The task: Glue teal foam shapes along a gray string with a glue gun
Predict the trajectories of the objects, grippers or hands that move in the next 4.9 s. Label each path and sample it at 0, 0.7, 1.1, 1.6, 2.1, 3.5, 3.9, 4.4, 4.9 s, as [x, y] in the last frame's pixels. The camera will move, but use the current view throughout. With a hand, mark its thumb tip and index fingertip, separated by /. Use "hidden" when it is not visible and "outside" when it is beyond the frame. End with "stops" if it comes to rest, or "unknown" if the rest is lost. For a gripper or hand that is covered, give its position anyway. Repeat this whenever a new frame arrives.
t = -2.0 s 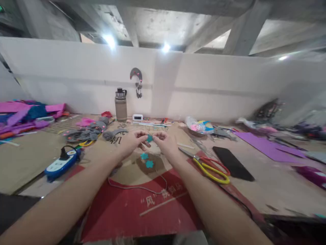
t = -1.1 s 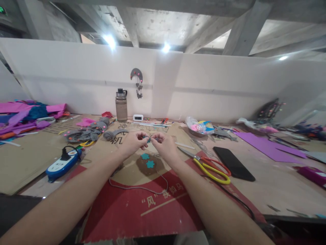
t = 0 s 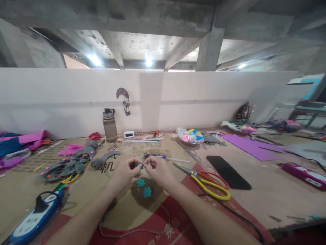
left hand: [142, 165]/[143, 166] [144, 165]/[144, 167] [144, 165]/[145, 162] [145, 164]/[144, 164] [143, 166]/[143, 166] [145, 167]/[145, 169] [144, 169]/[146, 171] [144, 170]/[146, 173] [145, 173]/[148, 173]

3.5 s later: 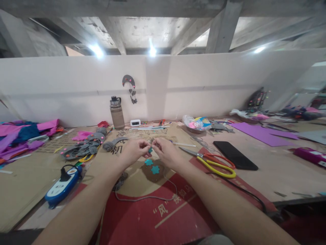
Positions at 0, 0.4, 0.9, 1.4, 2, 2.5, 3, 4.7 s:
teal foam flower shape: [150, 150] [150, 151] [151, 152] [152, 151] [149, 149] [146, 144] [144, 140] [138, 135]
blue hot glue gun: [166, 141] [166, 141] [166, 141] [166, 141] [166, 141] [166, 141] [166, 141] [157, 128]
left hand: [152, 147]/[152, 150] [152, 149]/[153, 151] [151, 151]/[153, 153] [153, 153]/[155, 153] [149, 148]/[149, 150] [147, 140]/[144, 140] [143, 137]/[143, 137] [136, 135]/[135, 135]
right hand: [153, 145]/[153, 148] [153, 146]/[153, 149] [153, 147]/[153, 151] [155, 147]/[155, 151] [152, 147]/[151, 148] [150, 147]/[149, 150] [147, 152]/[148, 158] [156, 140]/[155, 132]

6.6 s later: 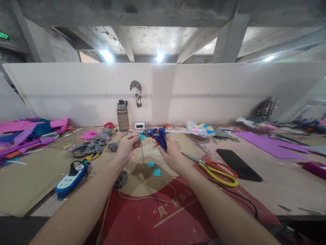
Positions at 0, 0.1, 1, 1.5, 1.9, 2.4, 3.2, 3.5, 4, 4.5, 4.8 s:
teal foam flower shape: [142, 137] [142, 137] [141, 137] [141, 137] [141, 136] [139, 135] [150, 144] [154, 143] stops
blue hot glue gun: [158, 134] [158, 134] [158, 134] [158, 134] [159, 134] [160, 134] [172, 145] stops
left hand: [142, 136]/[140, 136] [141, 135]/[140, 135] [141, 135]/[139, 135] [141, 135]/[139, 135] [140, 135]/[139, 135] [139, 135]/[136, 135] [150, 144]/[151, 142] [153, 145]/[153, 143] stops
right hand: [159, 145]/[158, 136] [159, 145]/[158, 136] [159, 145]/[157, 137] [158, 145]/[157, 137] [159, 145]/[157, 136] [162, 143]/[160, 136] [151, 146]/[154, 144] [156, 143]/[158, 144] [157, 144]/[157, 145] stops

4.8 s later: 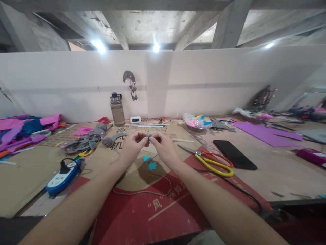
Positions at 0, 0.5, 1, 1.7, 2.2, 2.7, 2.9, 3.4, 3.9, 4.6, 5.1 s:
teal foam flower shape: [150, 136] [149, 137] [150, 137] [149, 140] [151, 141] [150, 142] [149, 142] [150, 139] [150, 139] [133, 130] [111, 122]
left hand: [148, 138]/[148, 137] [148, 137]/[148, 138] [148, 138]/[148, 138] [149, 138]/[149, 139] [150, 138]/[150, 140] [149, 139]/[148, 143] [150, 139]/[148, 143] [148, 137]/[149, 139] [150, 139]/[150, 138] [133, 129]/[131, 129] [111, 123]/[109, 122]
right hand: [151, 137]/[152, 141] [151, 138]/[151, 142] [151, 138]/[151, 143] [152, 138]/[155, 137] [152, 139]/[153, 142] [151, 140]/[153, 143] [150, 140]/[152, 143] [151, 137]/[154, 141] [151, 137]/[153, 141] [149, 144]/[146, 147] [145, 155]/[142, 161]

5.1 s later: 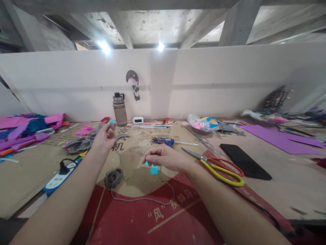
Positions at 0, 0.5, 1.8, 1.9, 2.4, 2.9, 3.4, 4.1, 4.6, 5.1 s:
teal foam flower shape: [112, 122] [132, 128] [136, 131] [137, 132] [137, 132] [137, 132] [137, 132] [138, 132] [139, 132] [146, 135]
blue hot glue gun: [166, 142] [166, 142] [157, 130] [156, 131] [155, 133] [156, 132] [156, 132] [156, 131] [165, 133] [170, 141]
left hand: [112, 123]/[110, 122] [132, 127]/[130, 129] [135, 130]/[135, 131] [135, 130]/[135, 131] [136, 130]/[135, 131] [136, 130]/[135, 131] [136, 130]/[135, 131] [136, 130]/[135, 131] [137, 130]/[137, 131] [143, 135]/[143, 135]
right hand: [146, 159]/[143, 165] [165, 147]/[170, 147] [156, 141]/[154, 138] [156, 141]/[154, 138] [155, 142]/[154, 136] [155, 142]/[154, 135] [156, 142]/[154, 134] [156, 141]/[155, 132] [163, 138]/[163, 139] [150, 139]/[154, 137]

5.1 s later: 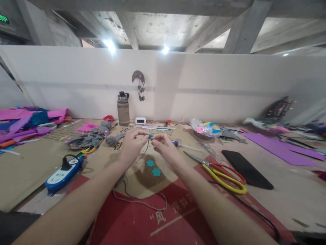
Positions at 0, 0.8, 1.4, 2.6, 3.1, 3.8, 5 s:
teal foam flower shape: [150, 136] [152, 140] [154, 142] stops
left hand: [147, 136]/[148, 135] [153, 137]/[150, 138] [155, 139]/[153, 141] [156, 142]/[154, 143] stops

